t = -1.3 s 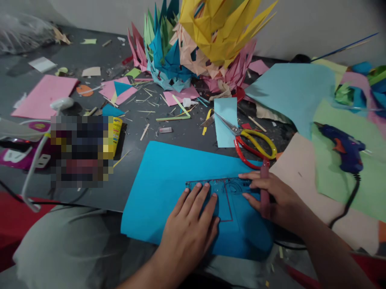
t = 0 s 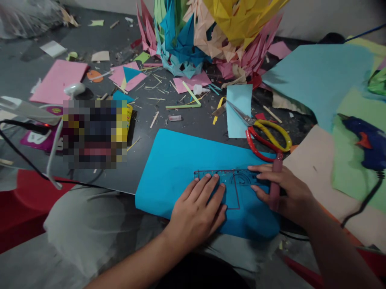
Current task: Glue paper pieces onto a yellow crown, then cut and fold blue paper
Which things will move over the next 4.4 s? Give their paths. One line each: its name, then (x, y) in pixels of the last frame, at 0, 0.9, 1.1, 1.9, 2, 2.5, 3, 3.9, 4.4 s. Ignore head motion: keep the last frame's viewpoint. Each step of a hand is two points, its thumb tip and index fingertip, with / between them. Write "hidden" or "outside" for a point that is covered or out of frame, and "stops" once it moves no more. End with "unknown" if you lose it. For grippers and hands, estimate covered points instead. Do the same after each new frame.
clear plastic ruler: (234, 177) (240, 176) (240, 176) (243, 178) (243, 178) (236, 178) (238, 176) (243, 187) (243, 187)
pink pen: (276, 182) (292, 180) (273, 168) (227, 164) (228, 164) (249, 158) (278, 151) (291, 193) (293, 194)
blue paper with drawn square: (224, 193) (225, 192) (224, 193) (225, 195) (226, 195) (225, 194) (226, 193) (215, 191) (215, 191)
left hand: (225, 205)/(226, 187) (226, 207)/(228, 186) (225, 207)/(228, 186) (224, 205)/(227, 185) (225, 205)/(228, 185) (225, 205)/(228, 185) (226, 205)/(228, 184) (240, 167)/(235, 161) (231, 151)/(230, 153)
right hand: (254, 184)/(254, 179) (267, 179)/(264, 168) (249, 162)/(232, 161) (212, 167)/(203, 171) (212, 169)/(203, 172) (232, 162)/(229, 171) (252, 150)/(244, 161) (273, 187)/(264, 168) (284, 191)/(269, 169)

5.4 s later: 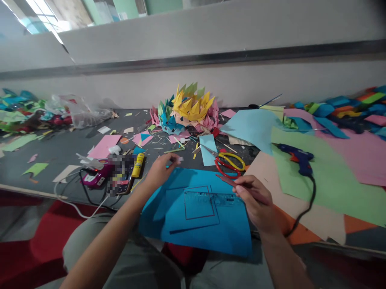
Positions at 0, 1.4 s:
pink pen: (240, 188) (210, 170)
translucent pen cap: (179, 160) (187, 162)
left hand: (178, 161)/(178, 159) (150, 173)/(153, 171)
right hand: (235, 185)/(234, 185) (204, 168)/(198, 164)

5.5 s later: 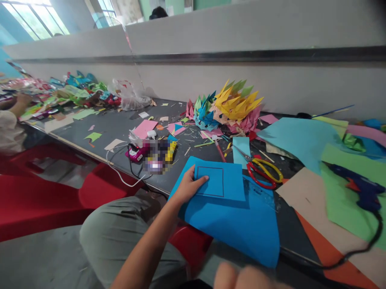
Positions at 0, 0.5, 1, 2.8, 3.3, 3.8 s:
blue paper with drawn square: (213, 181) (214, 177) (210, 167) (210, 185) (221, 188) (221, 190)
red and yellow scissors: (258, 167) (255, 166) (254, 166) (249, 235) stops
left hand: (210, 176)/(207, 168) (204, 172)/(202, 163) (207, 177)/(204, 162) (207, 194)/(203, 181) (215, 197)/(212, 184) (217, 198)/(217, 187)

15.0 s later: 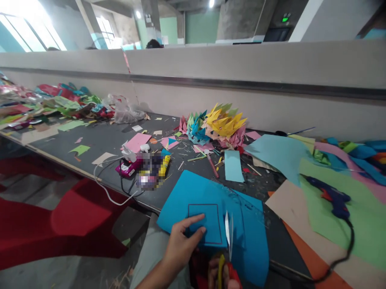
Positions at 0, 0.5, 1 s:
blue paper with drawn square: (204, 224) (204, 196) (206, 196)
left hand: (206, 226)/(204, 216) (206, 199)/(205, 190) (206, 199)/(204, 190)

